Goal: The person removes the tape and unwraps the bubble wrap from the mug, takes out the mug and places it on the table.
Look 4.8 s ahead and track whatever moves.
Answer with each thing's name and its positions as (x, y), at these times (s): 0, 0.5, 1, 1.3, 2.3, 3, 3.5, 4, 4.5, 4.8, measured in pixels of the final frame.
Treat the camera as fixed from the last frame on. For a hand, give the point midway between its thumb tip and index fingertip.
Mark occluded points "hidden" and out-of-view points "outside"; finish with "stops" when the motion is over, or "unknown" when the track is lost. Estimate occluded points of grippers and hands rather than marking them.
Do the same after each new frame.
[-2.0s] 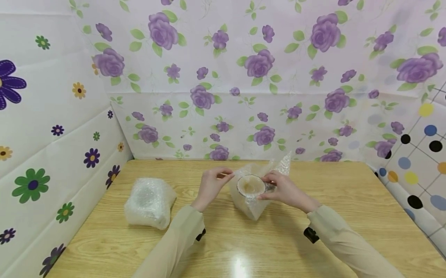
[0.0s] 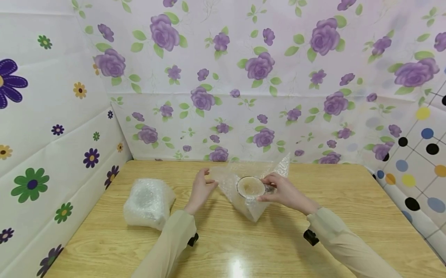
left hand: (211, 174) (215, 172) (222, 174) (229, 176) (240, 185) stops
right hand: (255, 189) (256, 190) (256, 190) (256, 190) (255, 189) (255, 183) (255, 181) (251, 179) stops

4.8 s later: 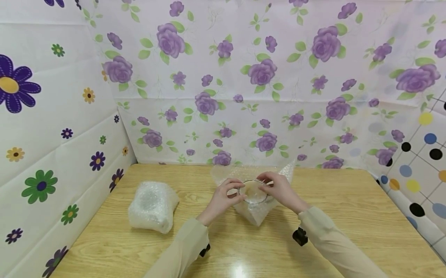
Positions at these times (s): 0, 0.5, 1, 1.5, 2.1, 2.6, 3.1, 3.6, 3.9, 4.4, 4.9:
clear bubble wrap sheet: (255, 194) (257, 194) (262, 196) (265, 198) (269, 201) stops
right hand: (254, 182) (261, 179) (268, 183) (275, 193) (290, 205) (298, 215) (290, 202) (278, 187) (269, 182) (261, 179) (260, 180)

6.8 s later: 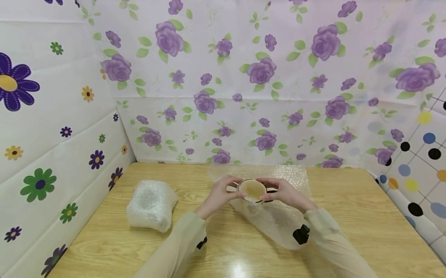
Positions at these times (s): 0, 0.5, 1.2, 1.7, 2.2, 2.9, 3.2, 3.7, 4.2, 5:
left hand: (241, 186) (239, 187) (231, 192) (224, 197) (219, 201) (216, 209) (215, 213) stops

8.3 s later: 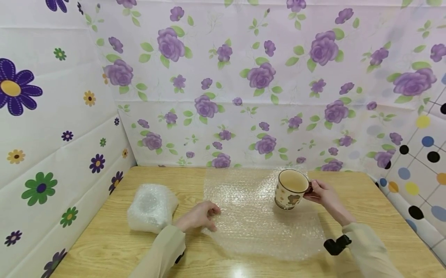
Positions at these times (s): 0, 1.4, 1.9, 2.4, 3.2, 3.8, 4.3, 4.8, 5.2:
cream mug with bear print and brown handle: (291, 189) (331, 187) (331, 189) stops
right hand: (303, 182) (343, 183) (343, 184) unknown

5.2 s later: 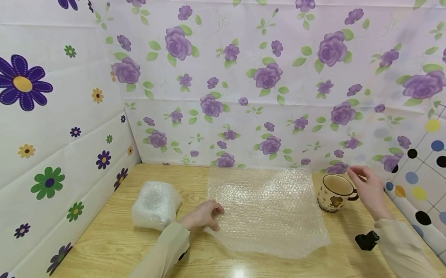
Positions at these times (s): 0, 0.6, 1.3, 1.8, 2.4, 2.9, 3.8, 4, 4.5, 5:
left hand: (219, 218) (220, 219) (221, 219) (214, 206) (191, 187) (160, 179) (143, 190) stops
right hand: (342, 169) (309, 170) (271, 176) (249, 178) (223, 183) (204, 191) (177, 205) (174, 206) (167, 212) (168, 209)

